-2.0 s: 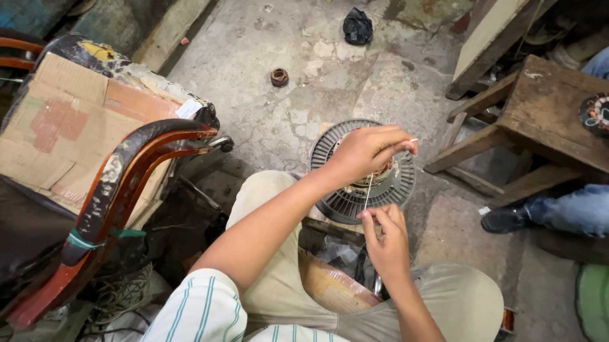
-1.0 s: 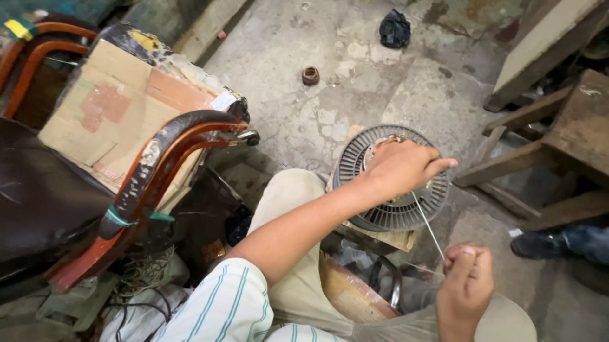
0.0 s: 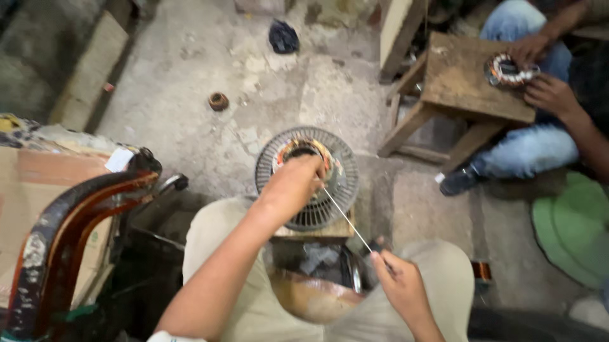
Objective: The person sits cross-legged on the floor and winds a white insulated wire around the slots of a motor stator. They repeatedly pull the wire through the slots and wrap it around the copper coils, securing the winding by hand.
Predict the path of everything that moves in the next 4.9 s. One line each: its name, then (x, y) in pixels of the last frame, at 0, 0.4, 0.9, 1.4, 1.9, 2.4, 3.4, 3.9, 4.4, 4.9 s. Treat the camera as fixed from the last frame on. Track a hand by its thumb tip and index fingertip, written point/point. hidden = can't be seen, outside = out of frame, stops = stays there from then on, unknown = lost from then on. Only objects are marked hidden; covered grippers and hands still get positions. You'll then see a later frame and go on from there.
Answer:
white insulated wire: (346, 219) (344, 217) (346, 216) (356, 214) (381, 203) (316, 173) (339, 191) (328, 186) (325, 185) (322, 188)
thin metal lacing needle: (388, 267) (386, 267) (389, 273) (400, 270) hidden hidden hidden hidden hidden hidden
left hand: (321, 186)/(318, 175) (317, 189)/(317, 183) (320, 178)/(320, 170) (326, 180)/(325, 176) (341, 197)/(347, 195) (357, 207)/(361, 203) (326, 190)/(326, 144) (322, 191)/(327, 143) stops
right hand: (374, 257)/(385, 273) (371, 259)/(377, 274) (375, 264)/(387, 281) (385, 259)/(394, 276) (417, 243)/(424, 238) (318, 195)/(324, 185) (332, 196)/(340, 210) (343, 192)/(351, 211) (330, 193)/(336, 208) (332, 206)/(336, 222)

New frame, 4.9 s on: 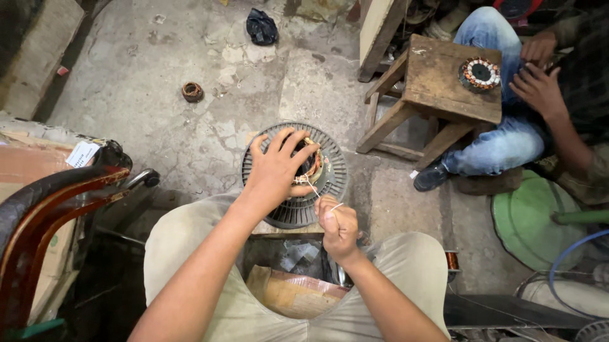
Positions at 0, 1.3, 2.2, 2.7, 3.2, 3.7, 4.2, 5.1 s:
white insulated wire: (315, 191) (315, 187) (324, 164) (324, 158) (371, 173) (412, 206) (409, 184) (435, 193)
left hand: (311, 192)/(315, 144) (309, 191)/(327, 150) (318, 195)/(325, 166) (330, 168)/(326, 161) (319, 149)/(324, 144) (312, 133)/(311, 133) (298, 124)/(303, 135) (303, 115)/(305, 129)
right hand: (326, 210)/(328, 226) (322, 207)/(329, 221) (335, 118)/(338, 142) (358, 107)/(359, 135) (459, 172)/(465, 189) (536, 259)/(545, 273) (496, 167)/(496, 175) (505, 98)/(503, 104)

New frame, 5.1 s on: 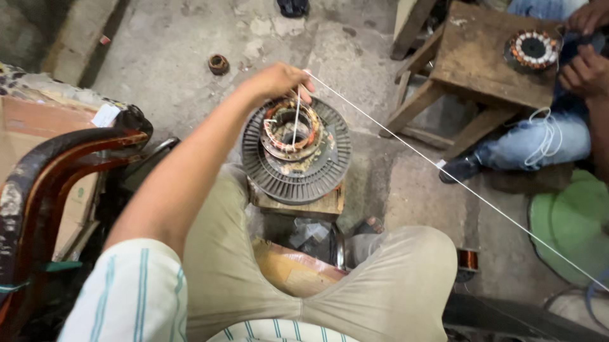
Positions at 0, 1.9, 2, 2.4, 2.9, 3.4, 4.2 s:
white insulated wire: (442, 168) hidden (297, 108) (301, 110) (309, 101) (300, 107) (303, 103)
thin metal lacing needle: hidden (362, 153) (351, 159) (332, 162) (333, 161) (336, 158) (346, 158)
right hand: (540, 63)/(536, 71) (355, 139)/(359, 131) (340, 145)/(343, 141) (322, 155)/(328, 153) (327, 157)/(335, 154) (325, 146)/(331, 145) (333, 146)/(333, 149)

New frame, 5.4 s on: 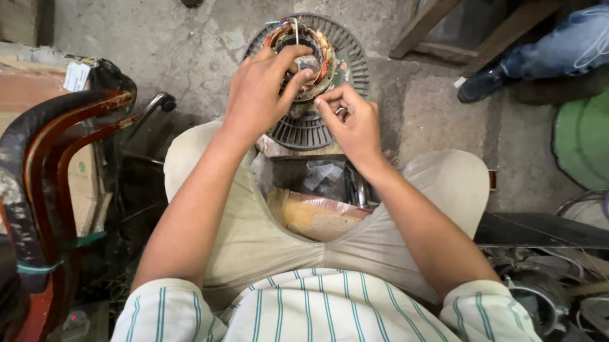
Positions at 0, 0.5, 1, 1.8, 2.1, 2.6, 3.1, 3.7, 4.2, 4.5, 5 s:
white insulated wire: (297, 36) (297, 45) (299, 39) (337, 102) (372, 90) (386, 80) (405, 87) (350, 174) (355, 125) (332, 191) (341, 145)
left hand: (307, 76)/(306, 56) (301, 74)/(304, 53) (297, 74)/(305, 65) (304, 54)/(296, 50) (288, 32)/(289, 35) (274, 20)/(277, 22) (326, 149)/(330, 144) (425, 307)/(428, 317) (373, 237)/(379, 239) (327, 134)/(342, 151) (380, 219)/(365, 222)
right hand: (320, 104)/(324, 105) (320, 98)/(324, 100) (322, 96)/(325, 99) (334, 111)/(343, 90) (411, 68)/(411, 67) (434, 56)/(426, 41) (502, 51)/(496, 34) (392, 86)/(395, 68) (371, 159)/(371, 168) (366, 323)/(369, 303) (373, 135)/(358, 131)

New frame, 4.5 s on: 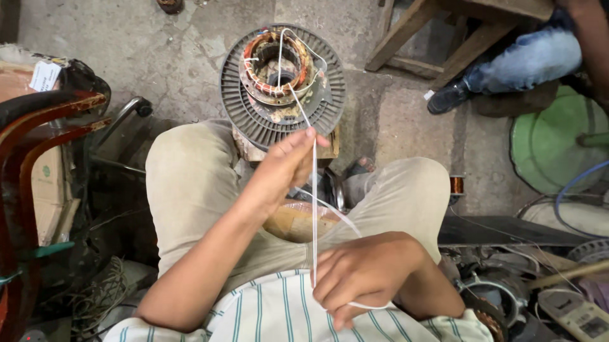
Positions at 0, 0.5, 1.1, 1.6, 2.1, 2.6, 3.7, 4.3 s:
white insulated wire: (315, 195) (322, 151) (317, 153) (333, 165) (325, 142) (316, 126) (295, 106) (295, 105)
left hand: (310, 140)/(324, 157) (361, 221)/(347, 225) (353, 223)/(341, 224) (364, 269)/(359, 265) (361, 266)/(348, 259) (314, 191)/(309, 192) (289, 110)/(285, 94) (288, 109)/(284, 93)
right hand: (349, 323)/(352, 303) (352, 143)/(338, 139) (266, 96)/(270, 70) (322, 72)/(323, 68) (347, 177)/(338, 192) (367, 154)/(355, 163) (300, 113)/(306, 127) (301, 115)/(308, 127)

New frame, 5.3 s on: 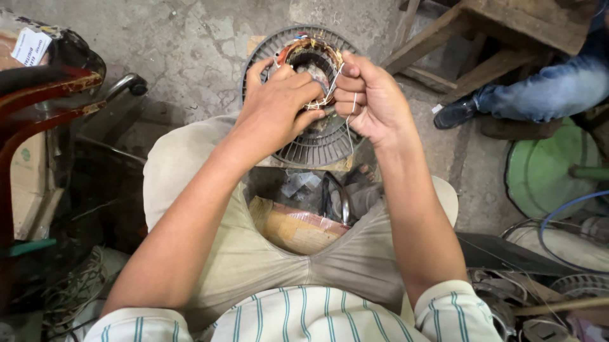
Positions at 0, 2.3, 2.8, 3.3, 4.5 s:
white insulated wire: (335, 84) hidden (376, 120) (388, 108) (461, 140)
right hand: (349, 53)/(360, 76) (528, 237)/(527, 239) (384, 148)/(342, 164) (441, 115)/(427, 119) (513, 251)/(508, 252)

